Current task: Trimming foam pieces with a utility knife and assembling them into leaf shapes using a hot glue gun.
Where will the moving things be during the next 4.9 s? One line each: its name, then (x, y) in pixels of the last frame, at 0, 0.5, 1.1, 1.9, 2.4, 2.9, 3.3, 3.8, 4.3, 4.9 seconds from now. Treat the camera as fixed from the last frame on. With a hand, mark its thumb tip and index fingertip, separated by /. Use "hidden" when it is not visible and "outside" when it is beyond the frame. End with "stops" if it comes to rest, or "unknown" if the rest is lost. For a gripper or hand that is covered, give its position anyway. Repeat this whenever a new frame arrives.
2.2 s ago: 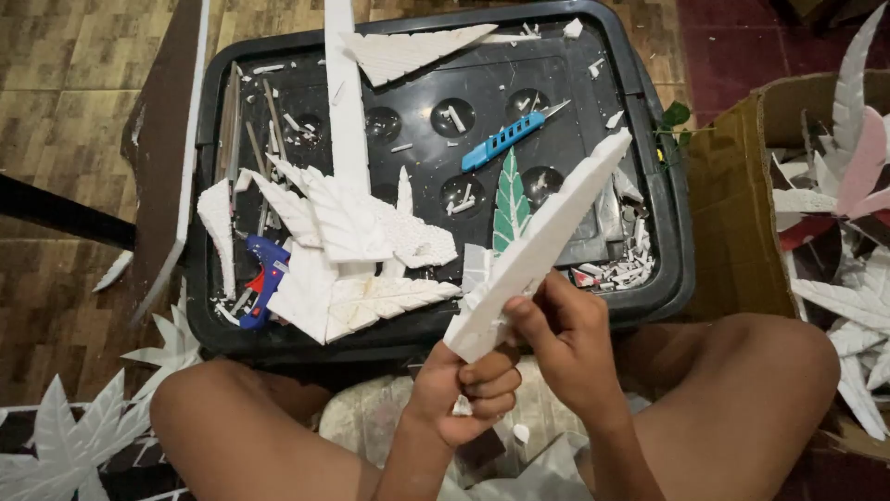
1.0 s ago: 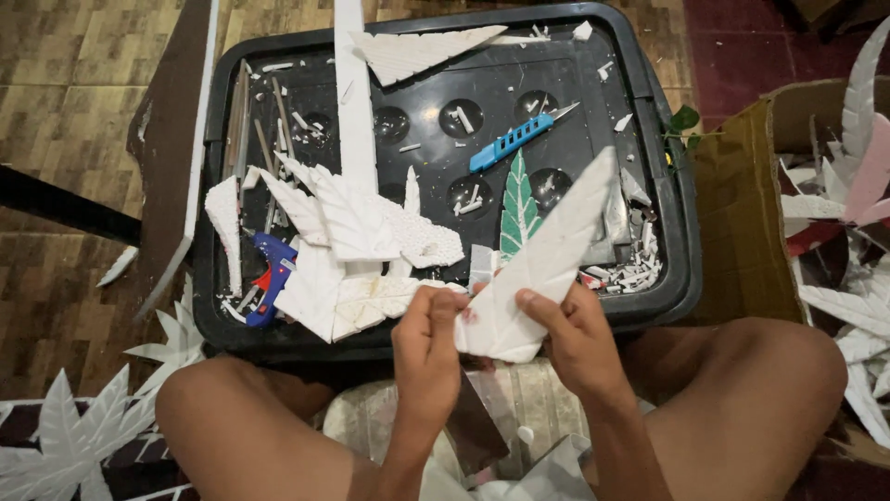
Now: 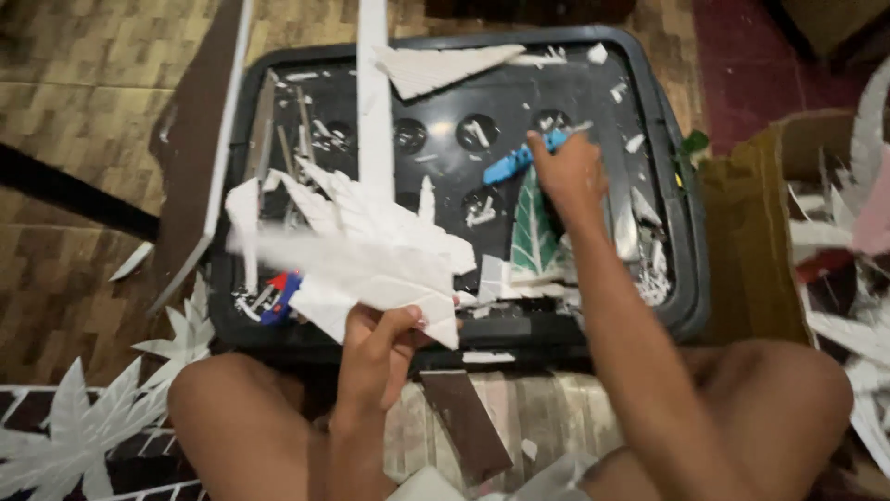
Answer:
white carved foam leaf piece: (373, 278) (385, 288) (405, 287) (408, 287) (413, 289) (438, 285) (439, 292) (441, 296) (456, 287) (457, 290)
blue utility knife: (528, 154) (554, 201) (577, 304) (570, 309) (572, 312) (583, 324) (586, 324) (591, 326) (589, 329) (582, 320)
left hand: (410, 314)/(419, 301) (436, 292)/(453, 324) (455, 290)/(462, 306) (466, 296)/(459, 343) (473, 301)/(468, 339) (484, 311)/(488, 319) (494, 310)/(483, 346) (504, 311)/(504, 313) (503, 305)/(507, 315) (516, 299)/(498, 346)
right hand: (532, 139)/(560, 159) (573, 178)/(556, 169) (550, 329)/(554, 297) (549, 336)/(552, 312) (556, 335)/(562, 314) (568, 352)/(572, 329) (571, 355)/(571, 333) (573, 353)/(568, 333) (562, 350)/(571, 344) (563, 335)/(574, 316)

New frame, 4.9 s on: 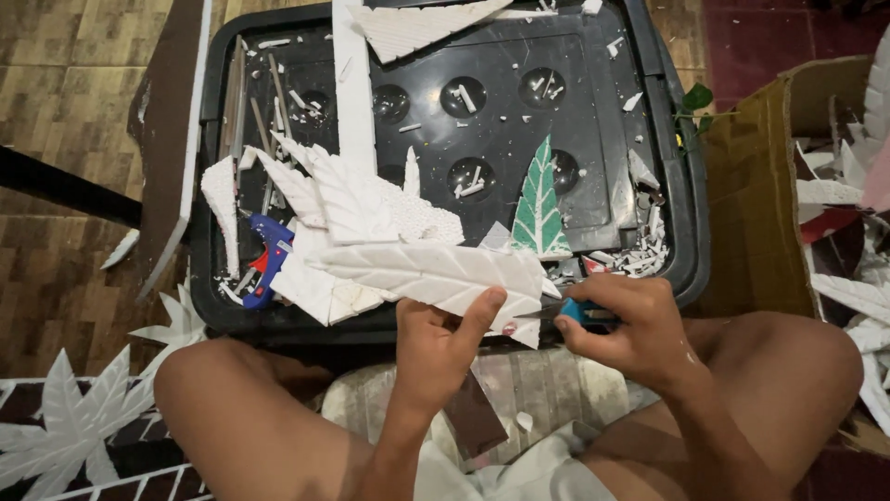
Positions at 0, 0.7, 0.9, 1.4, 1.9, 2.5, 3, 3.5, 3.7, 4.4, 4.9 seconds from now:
white carved foam leaf piece: (439, 278) (451, 276) (441, 279) (435, 272) (449, 262) (463, 258) (473, 259) (471, 257) (460, 256) (469, 258) (483, 259)
blue utility knife: (573, 313) (570, 330) (580, 341) (578, 300) (538, 361) (541, 330) (542, 329) (540, 329) (544, 326) (536, 326) (536, 321)
left hand: (503, 288)/(485, 337) (507, 290)/(473, 352) (495, 283)/(469, 349) (465, 282)/(471, 269) (426, 288)/(469, 245) (443, 276)/(448, 246) (452, 282)/(452, 249) (456, 279)/(451, 248) (443, 284)/(436, 248) (454, 282)/(452, 249) (472, 291)/(461, 259)
right hand: (559, 321)/(571, 301) (549, 337)/(558, 326) (554, 357)/(562, 338) (544, 327)/(537, 290) (503, 355)/(513, 322) (518, 349)/(513, 299) (516, 345)/(517, 296) (513, 345)/(512, 296) (518, 341)/(518, 295) (507, 342)/(508, 293) (515, 337)/(516, 288)

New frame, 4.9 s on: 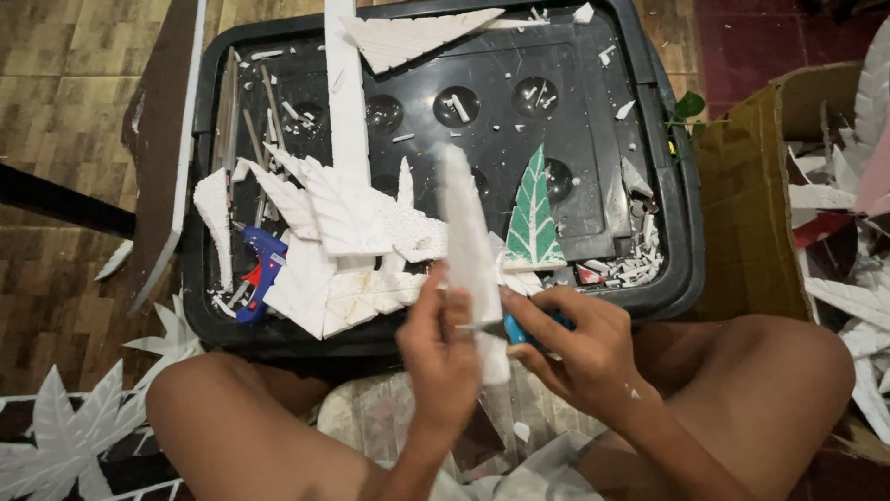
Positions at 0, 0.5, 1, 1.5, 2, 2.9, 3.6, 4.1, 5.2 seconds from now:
white carved foam leaf piece: (473, 267) (469, 274) (474, 276) (455, 262) (456, 255) (470, 267) (471, 267) (479, 271) (487, 287)
blue utility knife: (526, 328) (562, 306) (533, 324) (558, 315) (522, 323) (561, 295) (555, 353) (550, 347) (548, 325)
left hand: (463, 299)/(452, 267) (452, 301)/(449, 268) (453, 293)/(473, 268) (425, 294)/(481, 269) (404, 297)/(459, 261) (420, 303)/(458, 259) (423, 301)/(460, 256) (435, 305)/(466, 254) (437, 300)/(473, 256)
right hand: (506, 344)/(505, 295) (522, 335)/(514, 308) (504, 323)/(499, 322) (522, 327)/(518, 299) (502, 336)/(523, 310) (545, 307)/(555, 281) (548, 309)/(543, 356) (545, 313)/(549, 361) (547, 331)/(555, 320)

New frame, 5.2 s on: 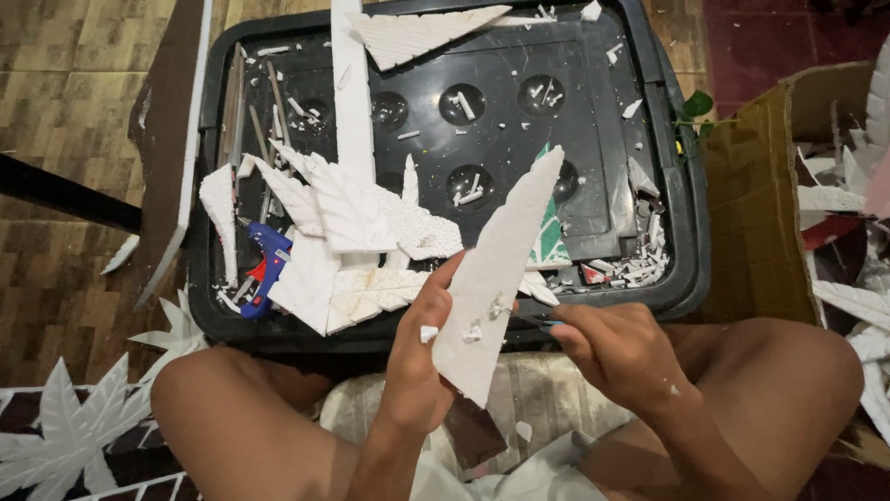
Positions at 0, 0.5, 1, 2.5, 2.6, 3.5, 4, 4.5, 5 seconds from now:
white carved foam leaf piece: (491, 285) (490, 267) (488, 269) (521, 244) (524, 241) (455, 259) (446, 223) (438, 223) (446, 218)
blue utility knife: (552, 324) (551, 365) (553, 357) (570, 276) (570, 272) (520, 297) (534, 266) (524, 257) (527, 257)
right hand: (552, 330)/(559, 319) (545, 325)/(546, 374) (551, 311)/(537, 354) (533, 255)/(562, 262) (533, 252)/(560, 259) (480, 280)/(497, 289) (506, 249)/(501, 259) (501, 228)/(501, 247) (514, 232)/(513, 270)

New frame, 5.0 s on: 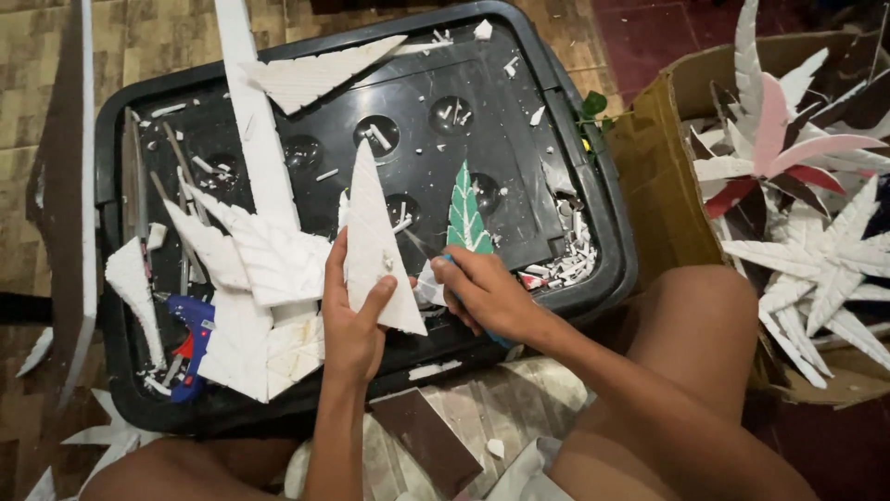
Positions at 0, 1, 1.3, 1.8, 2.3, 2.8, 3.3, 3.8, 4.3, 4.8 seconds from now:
blue utility knife: (459, 278) (449, 290) (448, 290) (452, 290) (459, 289) (455, 295) (450, 296) (458, 329) (459, 298) (465, 286)
left hand: (388, 277)/(344, 227) (350, 277)/(347, 232) (355, 277)/(353, 228) (353, 278)/(345, 229) (358, 278)/(350, 226) (355, 279)/(343, 231) (353, 279)/(339, 230) (342, 294)/(324, 240) (347, 281)/(345, 231) (324, 285)/(342, 227)
right hand: (441, 256)/(448, 293) (437, 292)/(451, 319) (436, 293)/(448, 313) (439, 292)/(455, 311) (447, 290)/(460, 312) (443, 298)/(459, 321) (437, 300)/(461, 331) (436, 297)/(453, 341) (439, 302)/(461, 331) (446, 294)/(447, 270)

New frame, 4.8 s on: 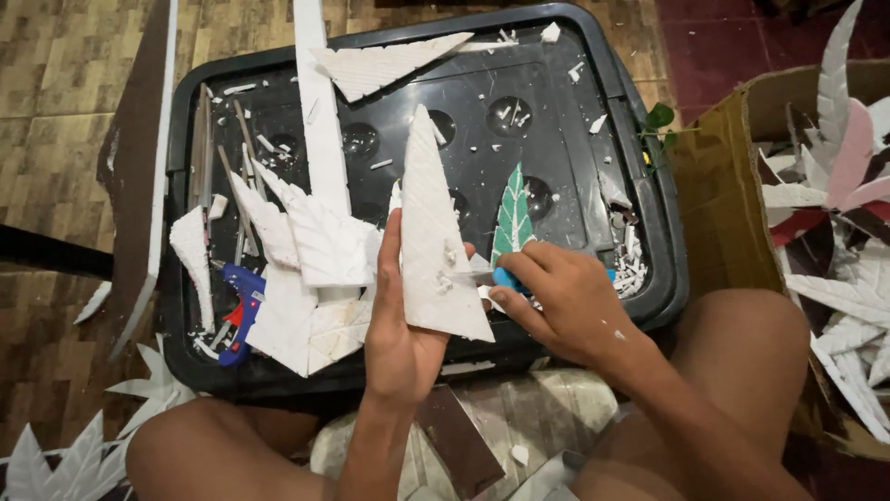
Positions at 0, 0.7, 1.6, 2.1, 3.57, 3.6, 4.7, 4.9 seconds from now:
white carved foam leaf piece: (435, 244) (453, 248) (466, 256) (443, 248) (422, 240) (422, 239) (419, 253) (420, 261)
blue utility knife: (517, 280) (513, 261) (533, 268) (532, 287) (508, 286) (508, 286) (492, 298) (503, 296)
left hand: (382, 263)/(399, 207) (399, 274)/(417, 214) (427, 284)/(441, 231) (402, 273)/(411, 219) (380, 273)/(379, 216) (378, 273)/(378, 216) (361, 260)/(375, 213) (368, 261)/(385, 219)
right hand: (499, 286)/(499, 261) (498, 275)/(507, 246) (495, 278)/(498, 259) (511, 293)/(524, 276) (490, 301)/(494, 267) (490, 301)/(494, 267) (471, 316)/(490, 277) (477, 313)/(500, 275)

